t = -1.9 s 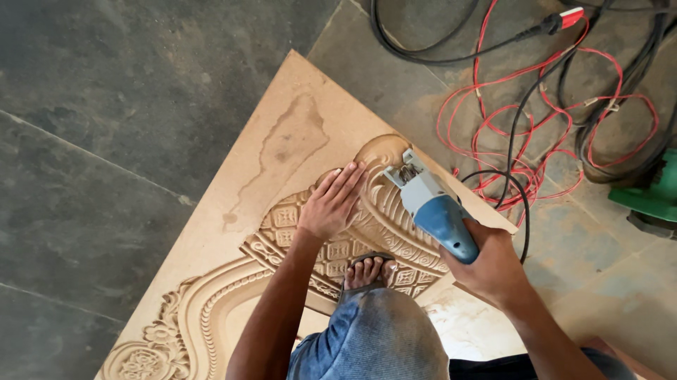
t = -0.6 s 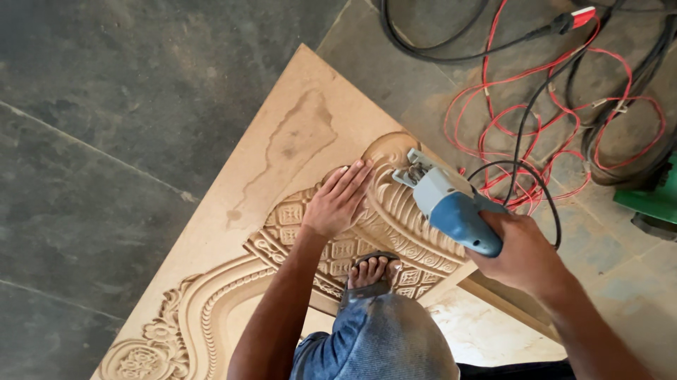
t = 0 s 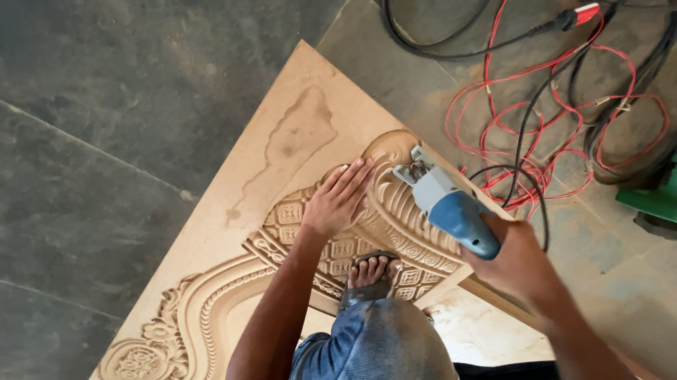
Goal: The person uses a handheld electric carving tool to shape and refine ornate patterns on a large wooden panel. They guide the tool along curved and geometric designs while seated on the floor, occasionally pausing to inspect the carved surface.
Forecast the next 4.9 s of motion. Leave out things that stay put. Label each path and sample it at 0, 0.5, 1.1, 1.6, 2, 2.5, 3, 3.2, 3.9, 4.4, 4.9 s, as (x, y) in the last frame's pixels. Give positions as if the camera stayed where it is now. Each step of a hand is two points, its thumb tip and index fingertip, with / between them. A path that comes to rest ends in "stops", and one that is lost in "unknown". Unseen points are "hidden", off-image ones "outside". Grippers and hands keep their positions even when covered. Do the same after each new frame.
blue and grey electric jigsaw: (447, 207) (439, 211) (441, 210) (434, 209) (427, 213) (421, 212) (421, 210) (416, 209) (416, 201) (421, 196) (425, 194)
left hand: (365, 196)/(371, 167) (365, 198)/(368, 168) (362, 199)/(367, 169) (361, 197)/(366, 169) (358, 200)/(362, 171) (353, 200)/(355, 173) (350, 199)/(352, 170) (350, 198)/(352, 170) (349, 196)/(349, 169) (351, 195)/(351, 168) (352, 190)/(354, 162)
right hand: (465, 246)/(470, 233) (440, 248)/(444, 237) (444, 250)/(450, 241) (431, 248)/(436, 242) (419, 248)/(422, 247) (404, 248)/(406, 247) (404, 239)/(405, 240) (398, 239)/(399, 243) (398, 228)/(399, 231) (403, 223)/(407, 224) (409, 223)/(411, 227)

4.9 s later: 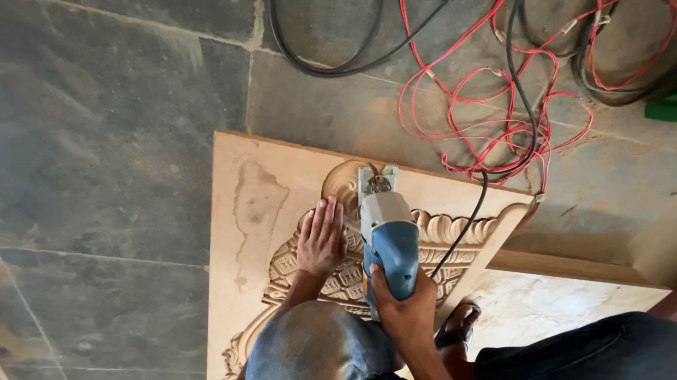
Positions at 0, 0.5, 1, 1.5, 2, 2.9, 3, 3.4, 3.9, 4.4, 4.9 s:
blue and grey electric jigsaw: (389, 234) (390, 227) (394, 225) (397, 221) (395, 220) (396, 211) (397, 210) (403, 203) (408, 197) (408, 202) (414, 198)
left hand: (342, 229)/(337, 203) (342, 226)/(338, 199) (346, 225)/(341, 200) (345, 222)/(342, 197) (347, 223)/(342, 195) (346, 217)/(344, 193) (348, 218)/(344, 193) (348, 216)/(346, 190) (350, 212)/(347, 188) (350, 212)/(346, 184) (351, 204)/(348, 179)
right hand: (374, 269)/(382, 269) (377, 262)/(388, 260) (385, 262)/(394, 255) (388, 257)/(399, 250) (384, 257)/(396, 253) (389, 250)/(399, 242) (389, 249)/(398, 237) (400, 240)/(410, 233) (407, 234)/(417, 221) (407, 239)/(418, 232) (413, 227)/(427, 216)

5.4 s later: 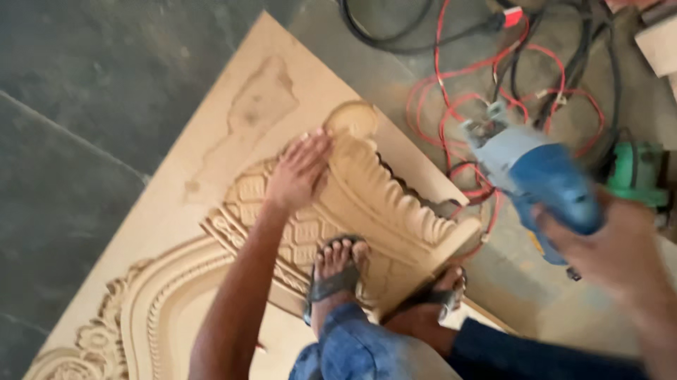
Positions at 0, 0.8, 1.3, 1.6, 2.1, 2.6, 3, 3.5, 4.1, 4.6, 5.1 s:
blue and grey electric jigsaw: (534, 182) (551, 186) (544, 185) (521, 172) (517, 169) (519, 166) (515, 162) (517, 158) (509, 156) (468, 152) (512, 83)
left hand: (327, 170)/(331, 144) (352, 138)/(361, 131) (357, 139)/(364, 138) (353, 152)/(352, 152) (357, 153)/(357, 153) (375, 145)/(381, 143) (374, 169)/(377, 168) (377, 157)/(379, 128) (346, 129)/(342, 110) (343, 102)/(344, 77) (344, 101)/(345, 74)
right hand: (538, 217)/(552, 201) (569, 227)/(578, 215) (561, 223)/(570, 196) (535, 208)/(550, 189) (531, 202)/(544, 178) (533, 198)/(545, 173) (524, 195)/(538, 176) (524, 191)/(539, 174) (513, 183)/(527, 168) (469, 163)/(475, 161) (523, 97)/(550, 48)

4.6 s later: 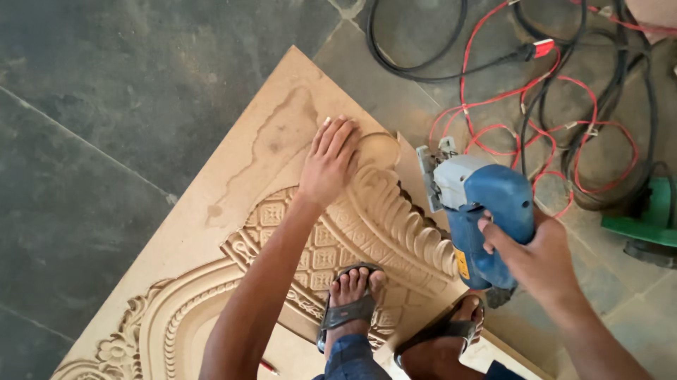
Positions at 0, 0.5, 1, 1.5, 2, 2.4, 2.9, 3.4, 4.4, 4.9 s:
blue and grey electric jigsaw: (481, 206) (530, 142) (528, 47) outside stops
large carved wooden panel: (259, 248) (259, 248) (259, 248) (259, 248) (259, 248) (259, 248) (259, 248) (259, 248) (271, 302) (254, 316)
scalloped wooden offcut: (415, 179) (415, 179) (415, 179) (427, 177) (569, 185) (600, 286) hidden hidden hidden hidden
left hand: (357, 150)/(359, 127) (359, 149)/(361, 124) (355, 150)/(362, 124) (340, 152)/(345, 128) (340, 155)/(345, 131) (329, 144)/(325, 121) (327, 238)/(332, 221) (273, 289)/(269, 286) (370, 338)/(343, 333) (364, 346)/(333, 340)
right hand: (484, 225)/(489, 220) (541, 164)/(570, 119) (562, 59)/(563, 45) (419, 191)/(429, 161) (532, 252)/(578, 183) (589, 312)/(609, 262) (529, 226)/(531, 209) (523, 207)/(539, 199) (434, 178)/(450, 167) (484, 179)/(503, 144)

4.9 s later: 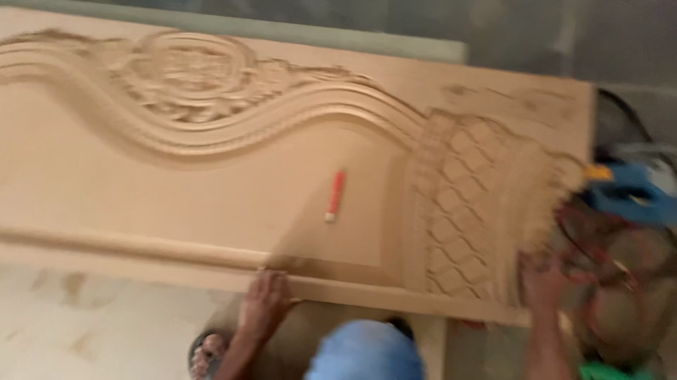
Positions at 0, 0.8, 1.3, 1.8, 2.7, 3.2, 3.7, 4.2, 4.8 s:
large carved wooden panel: (286, 174) (327, 157) (331, 151) (331, 145) (400, 155) (398, 150) (393, 158) (381, 157) (339, 115)
left hand: (300, 301)/(281, 271) (287, 283)/(278, 254) (288, 283)/(282, 255) (291, 283)/(283, 257) (536, 170)/(530, 142) (545, 173)/(537, 144) (549, 175)/(541, 145) (547, 175)/(539, 145) (538, 179)/(531, 149)
right hand: (520, 250)/(540, 242) (523, 247)/(547, 246) (528, 241)/(549, 238) (531, 231)/(554, 227) (620, 133)/(585, 128) (597, 117)/(580, 115) (605, 109)/(584, 113) (597, 165)/(565, 155) (615, 193)/(597, 190)

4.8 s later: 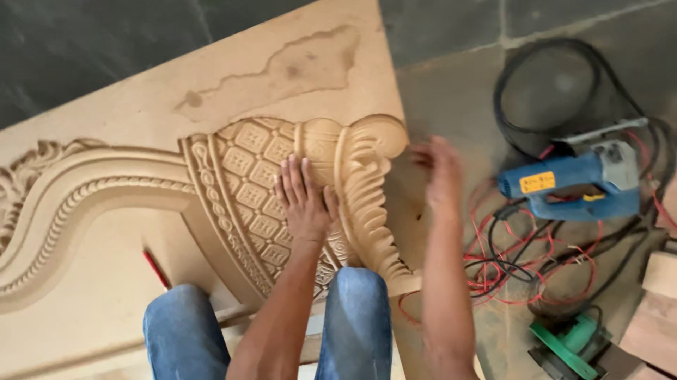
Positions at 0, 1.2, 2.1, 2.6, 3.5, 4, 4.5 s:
blue and grey electric jigsaw: (577, 179) (570, 254) (484, 264) (360, 199) (347, 173) (351, 170) (352, 170)
left hand: (327, 186)/(302, 160) (305, 192)/(276, 165) (284, 153)/(286, 150) (325, 118)/(332, 103) (336, 119)/(335, 109) (336, 115)/(334, 104) (334, 113)/(332, 105)
right hand: (446, 145)/(435, 141) (563, 288)/(591, 281) (460, 306)/(499, 303) (343, 221)/(350, 218) (329, 201)/(339, 203) (335, 197)/(345, 196) (337, 198)/(347, 196)

